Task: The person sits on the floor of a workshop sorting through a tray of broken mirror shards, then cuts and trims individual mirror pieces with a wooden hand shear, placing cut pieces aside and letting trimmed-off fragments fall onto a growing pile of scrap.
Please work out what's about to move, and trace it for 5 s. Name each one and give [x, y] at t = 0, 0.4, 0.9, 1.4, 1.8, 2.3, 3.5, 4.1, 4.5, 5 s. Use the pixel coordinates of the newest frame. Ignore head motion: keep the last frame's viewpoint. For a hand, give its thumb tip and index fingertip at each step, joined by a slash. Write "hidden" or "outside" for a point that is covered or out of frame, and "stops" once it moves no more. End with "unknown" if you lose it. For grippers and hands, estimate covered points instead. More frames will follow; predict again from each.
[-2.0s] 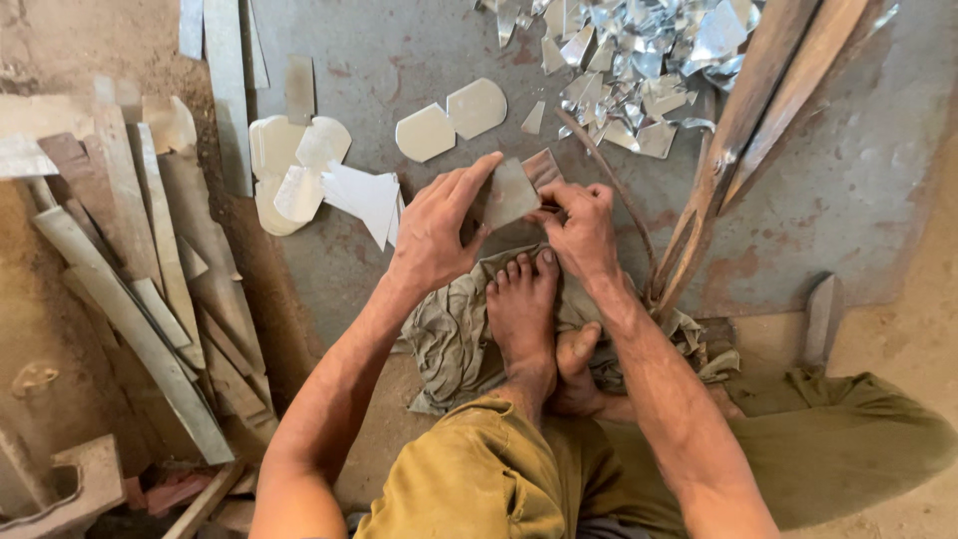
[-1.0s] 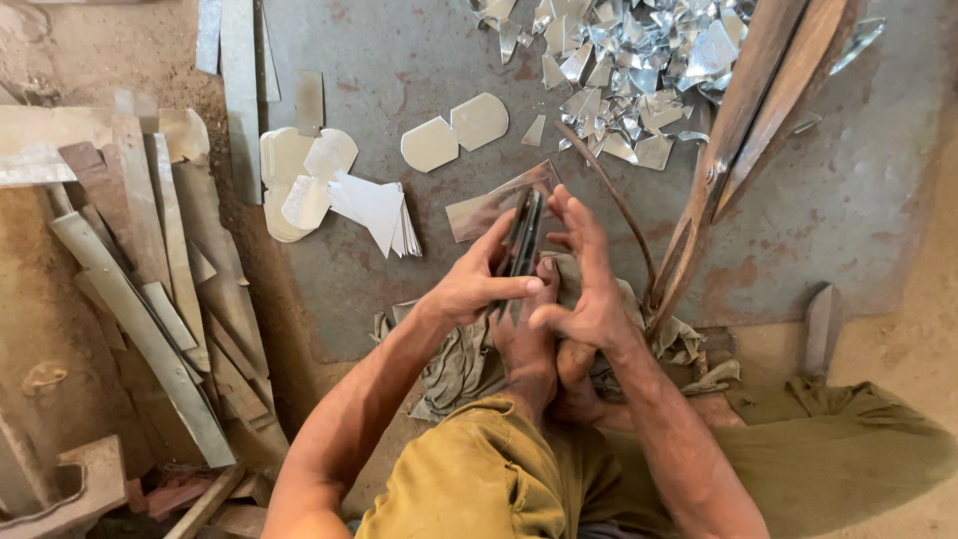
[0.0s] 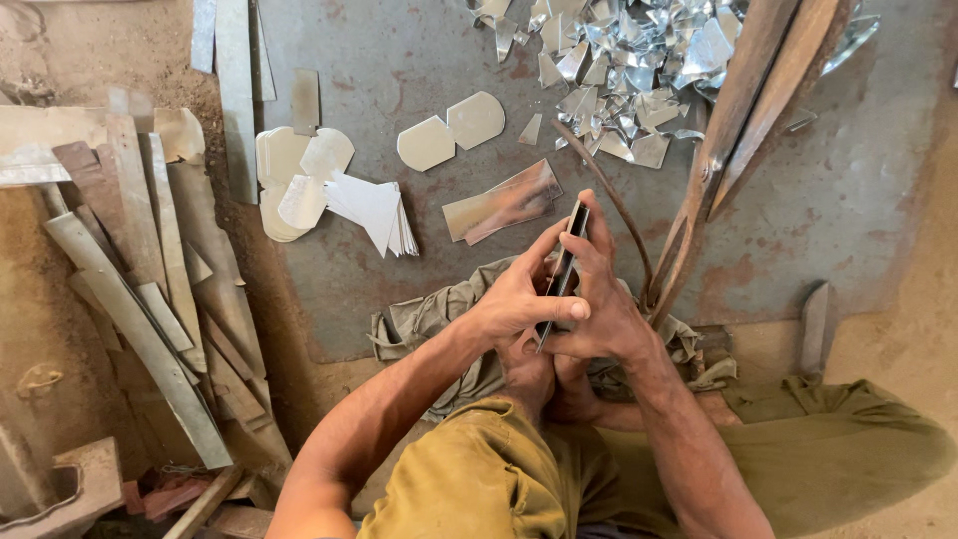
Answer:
stack of rectangular mirror pieces: [561, 273] [568, 277] [566, 297] [601, 280] [599, 288] [594, 289] [754, 51] [760, 73] stops
left hand: [582, 314]/[581, 220] [590, 331]/[590, 226] [566, 342]/[581, 249] [566, 307]/[601, 220] [581, 339]/[603, 232] [579, 329]/[598, 242] [719, 85]/outside [723, 103]/outside [724, 103]/outside [717, 112]/outside
right hand: [528, 336]/[564, 234] [534, 335]/[572, 258] [533, 350]/[564, 276] [571, 280]/[576, 261] [590, 293]/[591, 266] [582, 298]/[580, 271] [616, 401]/[622, 392] [622, 386]/[654, 342] [625, 367]/[658, 326] [638, 341]/[675, 306]

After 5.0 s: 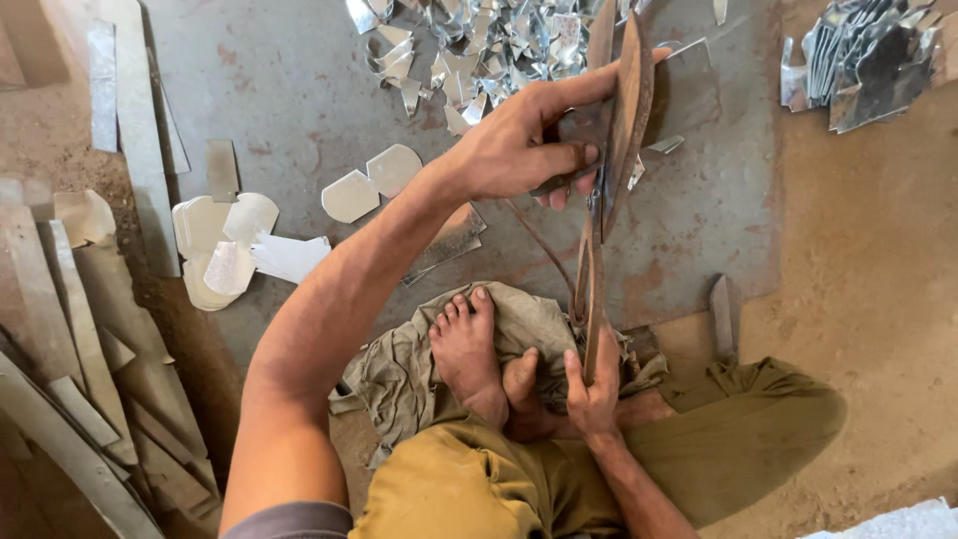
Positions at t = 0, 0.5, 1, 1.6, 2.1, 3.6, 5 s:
stack of rectangular mirror pieces: [606, 123] [593, 120] [574, 377] [599, 325] [556, 27] [620, 135] [480, 92]
left hand: [585, 153]/[646, 61] [578, 127]/[608, 31] [534, 383]/[604, 342] [565, 316]/[591, 293] [538, 17]/[543, 17] [587, 123]/[617, 91] [451, 136]/[439, 92]
right hand: [570, 353]/[597, 316] [558, 407]/[567, 371] [573, 382]/[567, 359] [604, 339]/[605, 320] [559, 418]/[560, 410] [563, 383]/[582, 346] [536, 372]/[570, 321]

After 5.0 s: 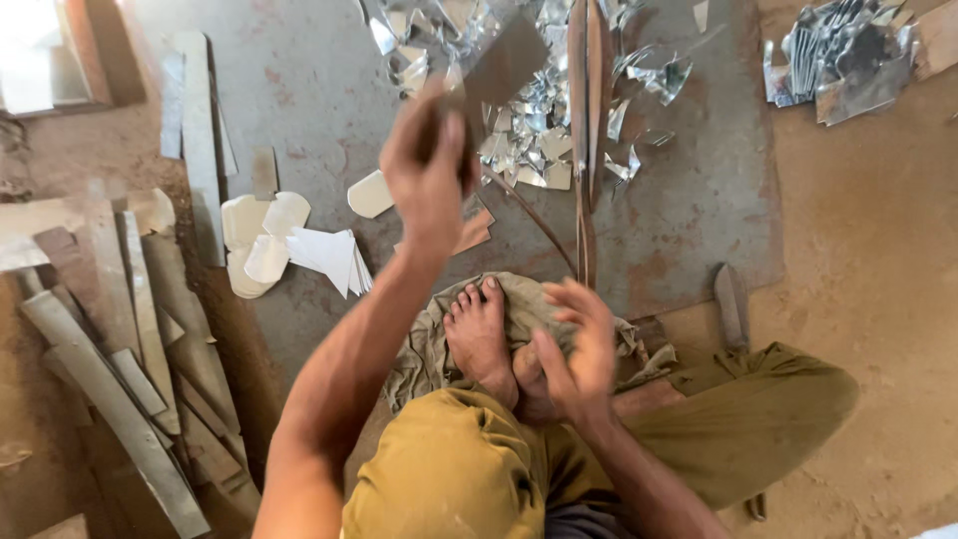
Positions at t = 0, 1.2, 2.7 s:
stack of rectangular mirror pieces: [482, 82] [486, 312] [492, 313]
left hand: [458, 119]/[448, 84] [484, 318]/[496, 295] [481, 319]/[496, 298]
right hand: [539, 335]/[569, 285] [461, 310]/[459, 303] [471, 297]/[463, 313]

